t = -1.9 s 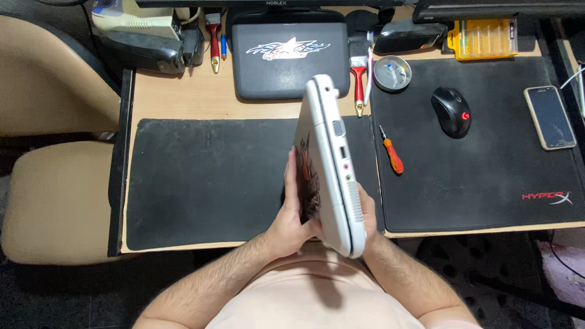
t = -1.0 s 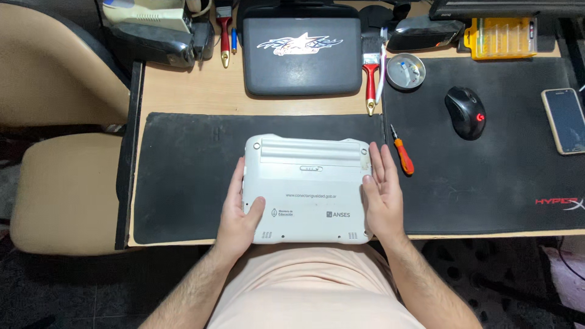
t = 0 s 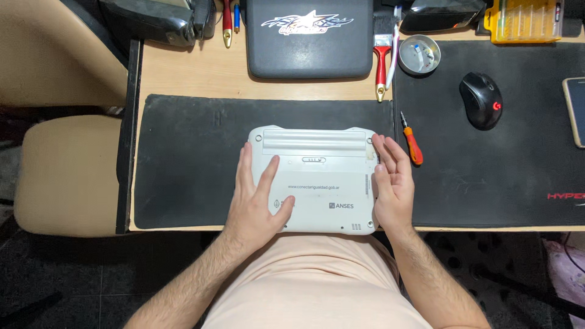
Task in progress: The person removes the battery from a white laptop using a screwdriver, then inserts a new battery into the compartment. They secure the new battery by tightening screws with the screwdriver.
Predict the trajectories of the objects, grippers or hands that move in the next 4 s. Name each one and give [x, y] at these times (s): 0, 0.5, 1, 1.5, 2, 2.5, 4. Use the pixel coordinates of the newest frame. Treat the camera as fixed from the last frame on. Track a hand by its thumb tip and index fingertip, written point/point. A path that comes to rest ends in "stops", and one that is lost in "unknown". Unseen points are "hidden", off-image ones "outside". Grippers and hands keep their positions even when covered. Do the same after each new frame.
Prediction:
red and orange screwdriver: [412, 144] [412, 144] [412, 144] [412, 144] [412, 142] [402, 157] [339, 183]
left hand: [292, 196]/[277, 156] [328, 197]/[315, 160] [336, 205]/[319, 160] [337, 207]/[321, 161] [337, 207]/[321, 161] [336, 205]/[320, 160] [333, 200]/[320, 161]
right hand: [379, 167]/[388, 139] [366, 168]/[373, 147] [364, 170]/[369, 150] [354, 166]/[363, 144] [397, 151]/[413, 135] [391, 157]/[401, 149] [333, 178]/[335, 180]

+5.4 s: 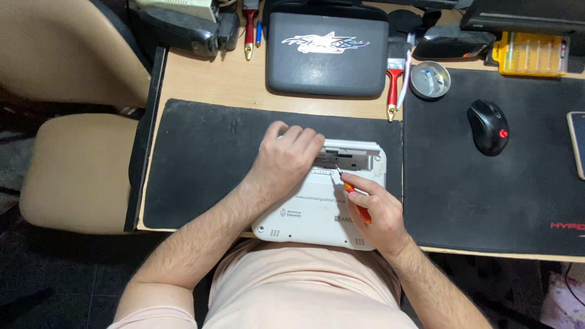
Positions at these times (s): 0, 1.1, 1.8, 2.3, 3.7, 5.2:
laptop battery: [327, 145] [218, 131] [211, 116] [208, 86] [211, 74] [211, 74]
red and orange screwdriver: [356, 198] [360, 201] [361, 200] [361, 200] [375, 133] [363, 148]
left hand: [318, 146]/[319, 140] [223, 144]/[223, 122] [248, 156]/[228, 123] [244, 128]/[228, 95] [316, 151]/[320, 146] [318, 145]/[317, 144]
right hand: [346, 191]/[348, 196] [348, 194]/[356, 197] [350, 194]/[358, 196] [349, 193]/[356, 197] [361, 138]/[379, 111] [358, 150]/[359, 134]

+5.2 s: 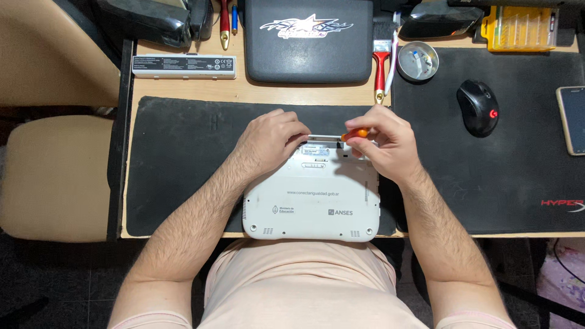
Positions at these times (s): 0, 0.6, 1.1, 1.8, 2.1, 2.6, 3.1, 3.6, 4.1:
left hand: [306, 134]/[306, 134] [269, 120]/[272, 124] [279, 123]/[261, 135] stops
right hand: [349, 137]/[349, 120] [363, 136]/[356, 127] [357, 142]/[359, 131] [362, 132]/[351, 127] [359, 134]/[356, 123] [368, 128]/[348, 113] [349, 140]/[347, 132] stops

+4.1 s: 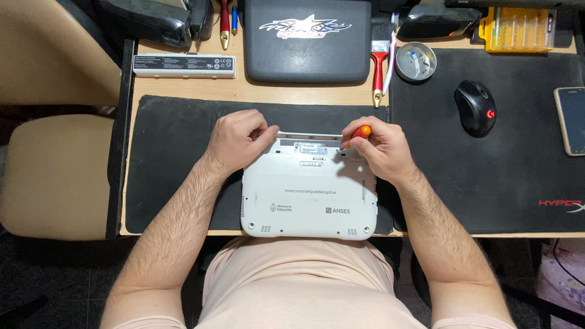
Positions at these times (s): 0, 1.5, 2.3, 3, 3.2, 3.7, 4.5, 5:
red and orange screwdriver: [359, 134] [350, 129] [412, 106] [330, 166] [330, 165] [408, 114] [333, 126] [326, 134]
round metal tin: [415, 62] [415, 62] [412, 86] [404, 116] stops
left hand: [276, 125]/[259, 136] [313, 153]/[308, 153] [307, 155]/[304, 155] [317, 161]/[308, 162] [316, 162]/[305, 165] [306, 148]/[298, 143] [314, 160]/[306, 145] [314, 160]/[306, 145]
right hand: [349, 137]/[345, 134] [340, 134]/[345, 123] [406, 114]/[410, 103] [314, 163]/[310, 158] [318, 167]/[313, 160] [404, 124]/[407, 113] [323, 129]/[322, 116] [319, 133]/[318, 126]

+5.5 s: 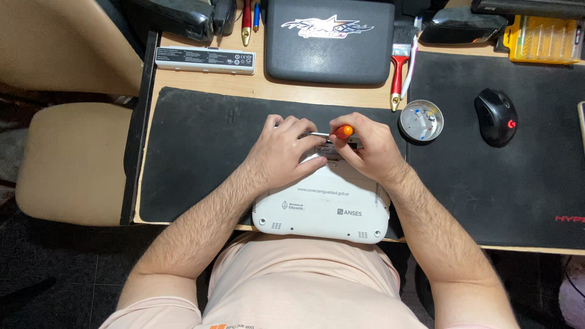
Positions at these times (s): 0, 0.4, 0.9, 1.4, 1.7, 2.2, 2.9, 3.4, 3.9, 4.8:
red and orange screwdriver: [341, 133] [342, 136] [343, 140] [343, 140] [342, 139] [345, 140] [346, 135] [351, 126] [358, 123] [450, 83]
left hand: [328, 159]/[321, 144] [327, 159]/[322, 143] [329, 159]/[321, 144] [327, 159]/[322, 144] [327, 158]/[321, 143] [327, 159]/[322, 144] [327, 159]/[322, 144] [327, 159]/[322, 144] [326, 159]/[320, 145] [294, 139]/[298, 139]
right hand: [335, 133]/[332, 124] [336, 136]/[336, 127] [338, 140]/[337, 140] [339, 145]/[338, 140] [340, 147]/[336, 135] [337, 155]/[335, 125] [336, 143]/[337, 126] [348, 129]/[346, 117] [356, 124]/[354, 114] [430, 92]/[434, 93]

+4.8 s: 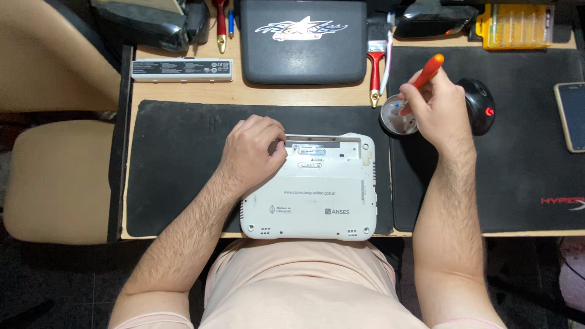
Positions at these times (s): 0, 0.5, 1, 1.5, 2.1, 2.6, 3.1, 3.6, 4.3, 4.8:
red and orange screwdriver: [423, 77] [303, 122] [302, 128] [296, 141] [299, 139] [302, 136] [302, 138] [304, 134] [358, 113] [426, 86]
right hand: [405, 87]/[410, 88] [292, 135]/[299, 120] [293, 136]/[299, 126] [289, 145]/[287, 135] [298, 142]/[295, 136] [306, 140]/[296, 122] [301, 143]/[293, 138] [299, 146]/[293, 128] [367, 102]/[360, 99] [408, 92]/[413, 93]

